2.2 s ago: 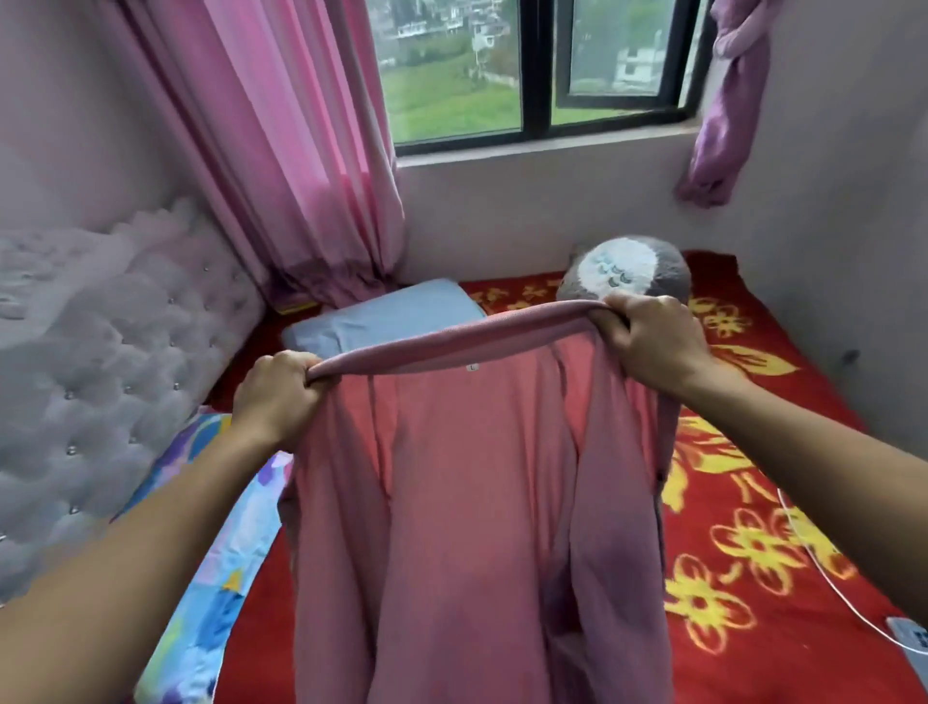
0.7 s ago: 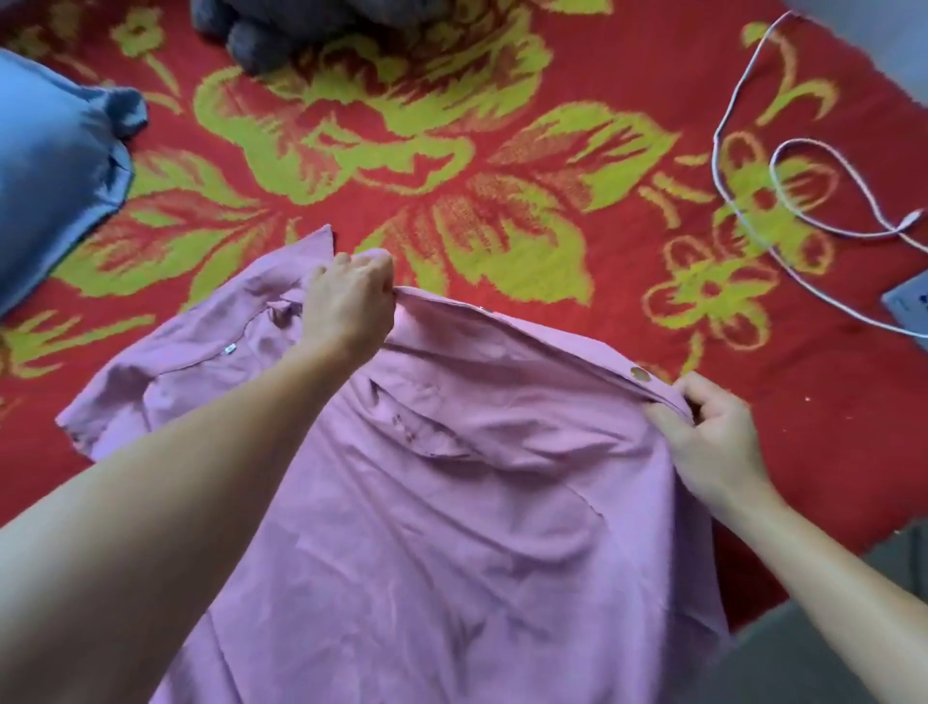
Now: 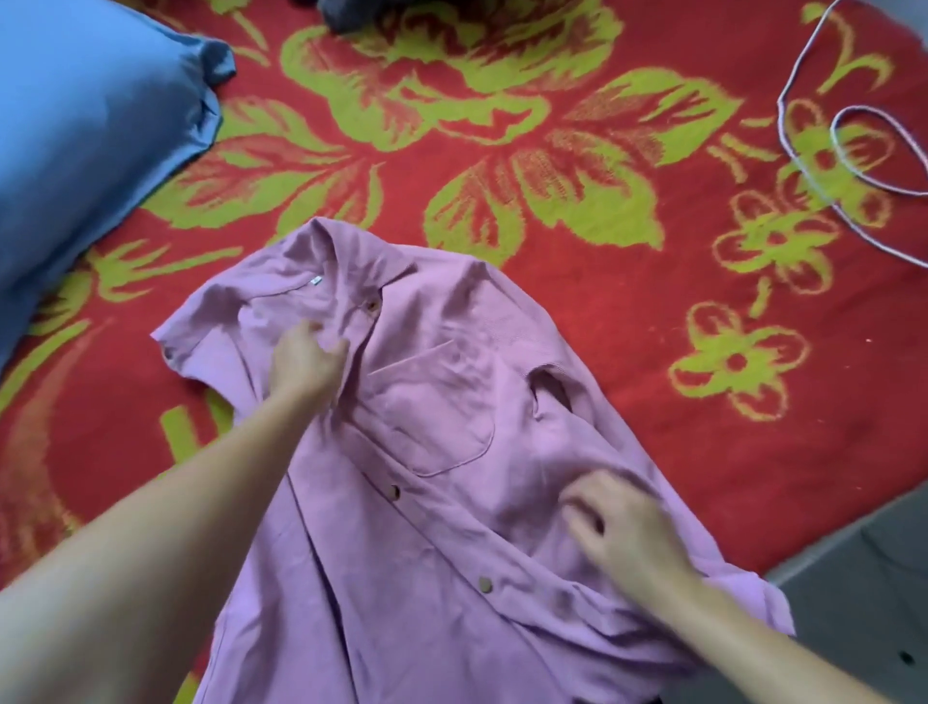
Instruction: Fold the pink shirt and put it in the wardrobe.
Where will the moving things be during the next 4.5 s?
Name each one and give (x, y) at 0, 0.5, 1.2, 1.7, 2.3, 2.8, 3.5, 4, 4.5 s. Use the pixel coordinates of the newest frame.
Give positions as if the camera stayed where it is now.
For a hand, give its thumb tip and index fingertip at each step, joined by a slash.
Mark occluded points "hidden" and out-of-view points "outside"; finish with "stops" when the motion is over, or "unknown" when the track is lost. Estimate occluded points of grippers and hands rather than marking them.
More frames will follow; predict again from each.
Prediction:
pink button-up shirt: (428, 501) (442, 430) (421, 452) (431, 498) (455, 536) (428, 516) (245, 528) (382, 470) (425, 488)
left hand: (343, 341)/(316, 329) (332, 219)/(336, 223) (544, 508)/(529, 527) (594, 606)/(578, 606) outside (208, 642)/(198, 640) (136, 623)/(88, 654) (338, 608)/(342, 560) outside
right hand: (570, 509)/(562, 503) (593, 242)/(589, 246) (647, 582)/(678, 592) (706, 568)/(726, 558) (716, 584)/(709, 525) (305, 519)/(308, 512) (126, 321)/(109, 333) (291, 330)/(289, 320) (354, 540)/(349, 536)

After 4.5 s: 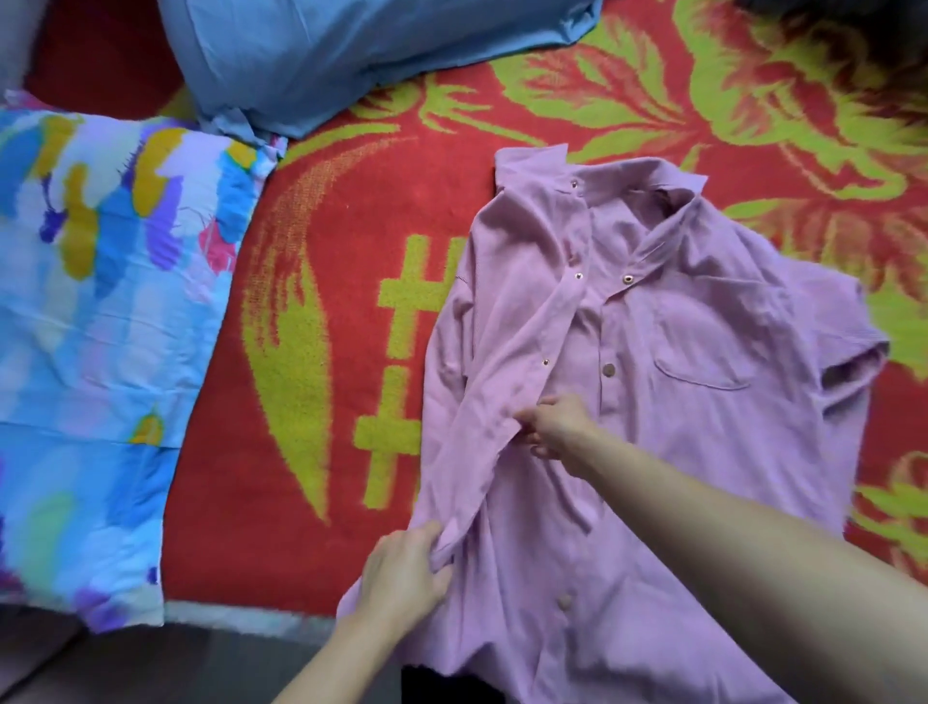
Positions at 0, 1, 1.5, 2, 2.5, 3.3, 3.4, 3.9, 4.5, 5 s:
pink button-up shirt: (609, 428) (623, 469) (620, 483) (648, 515) (641, 435) (689, 427) (682, 426) (716, 444) (686, 444) (703, 429)
left hand: (447, 561)/(430, 555) (397, 607)/(389, 615) (265, 592)/(264, 590) (410, 499)/(409, 494) (461, 540)/(462, 523) outside/(689, 685) (633, 596)/(620, 584) (637, 310)/(588, 328) (570, 311)/(541, 285) (778, 385)/(777, 359)
right hand: (516, 425)/(521, 420) (627, 621)/(645, 643) (638, 686)/(658, 670) (675, 573)/(682, 576) (535, 465)/(558, 465) (765, 318)/(800, 329) (779, 369)/(834, 361) (758, 588)/(719, 551) (721, 573)/(724, 578) (904, 466)/(909, 486)

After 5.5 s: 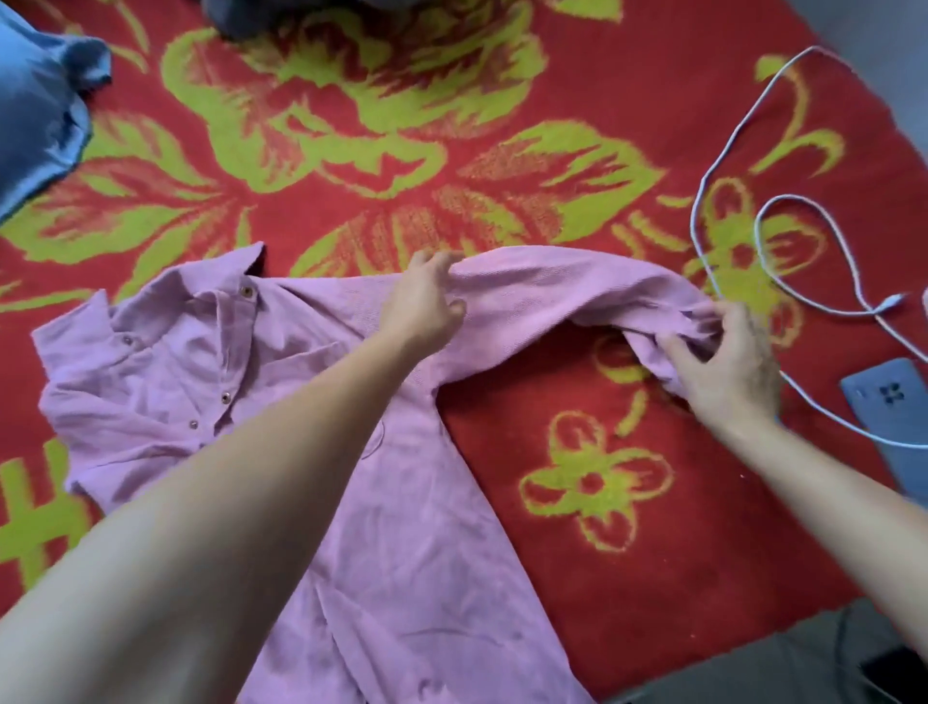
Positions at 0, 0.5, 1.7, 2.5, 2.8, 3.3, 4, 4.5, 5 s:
pink button-up shirt: (355, 486) (370, 507) (217, 584) (209, 625) (225, 625) (256, 603) (282, 594) (263, 681) (221, 554)
left hand: (456, 304)/(458, 257) (452, 277)/(451, 282) (166, 552)/(150, 564) (145, 477)/(117, 476) (183, 522)/(198, 489) (241, 604)/(226, 553) outside outside outside/(268, 647)
right hand: (659, 334)/(685, 322) (557, 637)/(562, 628) (298, 384)/(325, 400) outside outside outside outside outside outside/(341, 618)

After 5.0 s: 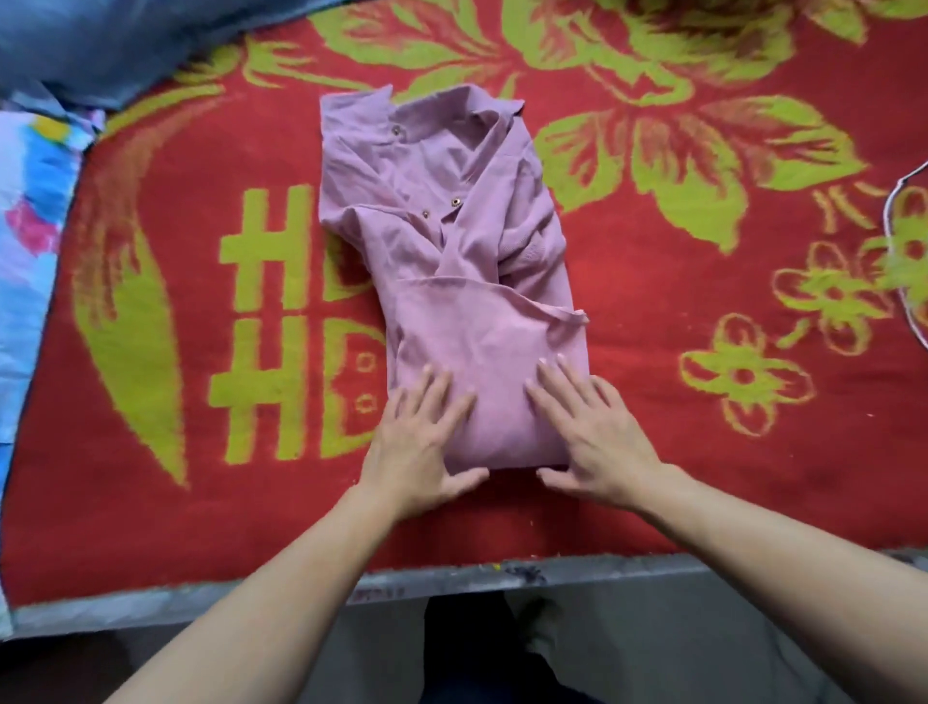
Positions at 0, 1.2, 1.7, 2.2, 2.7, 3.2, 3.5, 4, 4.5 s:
pink button-up shirt: (464, 290) (440, 194) (440, 209) (442, 226) (434, 225) (442, 270) (427, 284) outside hidden
left hand: (478, 466)/(463, 385) (416, 216)/(401, 194) (361, 220)/(308, 210) (367, 183)/(349, 184) (357, 265)/(353, 288) (426, 283)/(396, 245) (379, 339)/(388, 315) outside unknown
right hand: (543, 475)/(534, 382) (482, 211)/(482, 182) (512, 184)/(548, 155) (483, 137)/(507, 150) (538, 256)/(532, 263) (485, 264)/(485, 227) (530, 293)/(523, 281) (485, 608)/(459, 589) unknown

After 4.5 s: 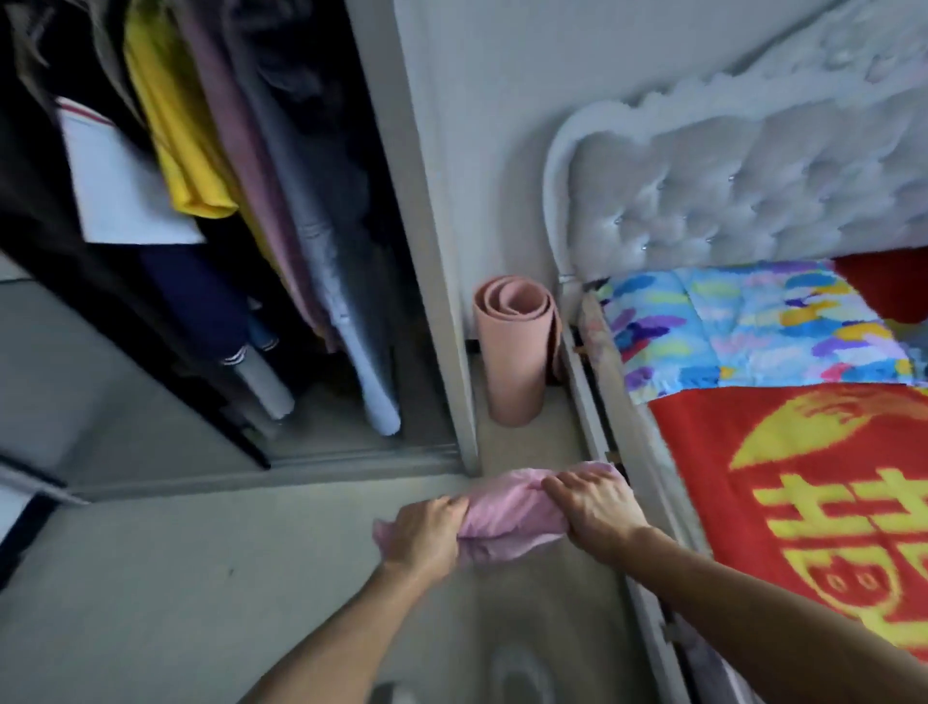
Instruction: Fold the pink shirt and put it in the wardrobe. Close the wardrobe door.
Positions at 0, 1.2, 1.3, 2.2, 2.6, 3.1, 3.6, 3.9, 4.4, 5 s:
pink button-up shirt: (505, 512) (267, 434) (273, 439) (307, 437) (318, 418) stops
grey sliding wardrobe door: (80, 385) (80, 385) (80, 385) (80, 385) (80, 385) (80, 385) (80, 385) (80, 385) (80, 385) outside
left hand: (445, 541)/(459, 518) (243, 457)/(259, 449) (252, 457)/(267, 451) (303, 450)/(309, 428) (317, 430)/(315, 411) (305, 444)/(304, 438) (234, 450)/(234, 451) (157, 430)/(163, 431) outside/(6, 357) outside
right hand: (579, 532)/(565, 507) (313, 447)/(309, 438) (313, 446)/(311, 438) (316, 454)/(327, 427) (323, 432)/(336, 409) (335, 449)/(344, 435) (283, 447)/(297, 444) (222, 428)/(240, 426) (78, 350)/(103, 345) outside

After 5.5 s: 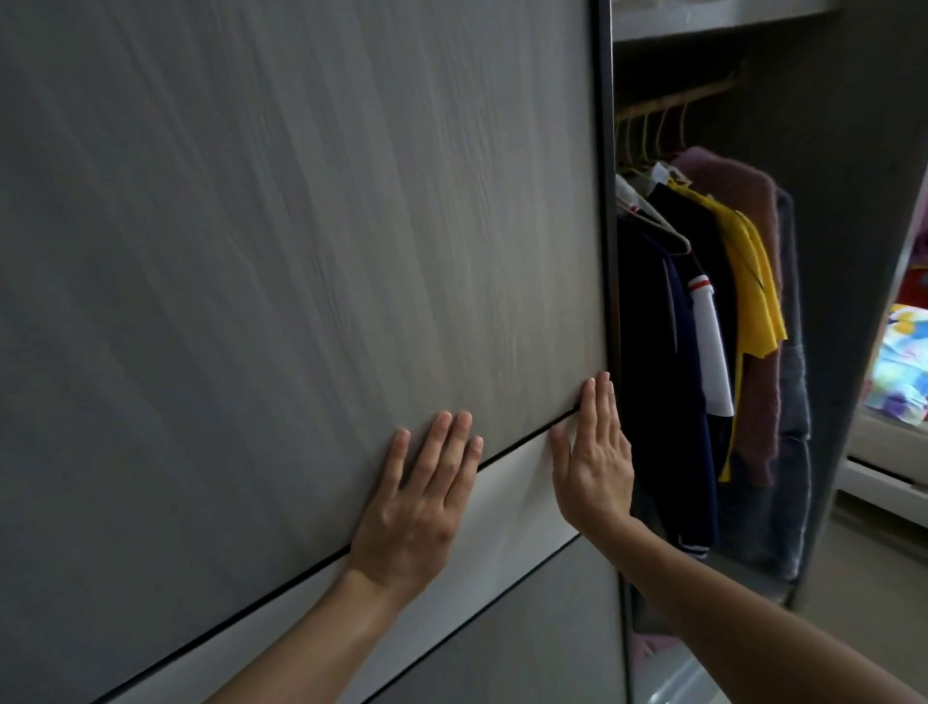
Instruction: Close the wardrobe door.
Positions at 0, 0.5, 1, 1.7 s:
grey sliding wardrobe door: (334, 385) (447, 328) (569, 302) (631, 262)
left hand: (449, 481)/(464, 431) (568, 410)/(573, 368) (677, 352)/(679, 318) (752, 283)/(746, 259)
right hand: (560, 424)/(595, 382) (651, 370)/(679, 330) (762, 309)/(779, 283) (795, 293)/(804, 282)

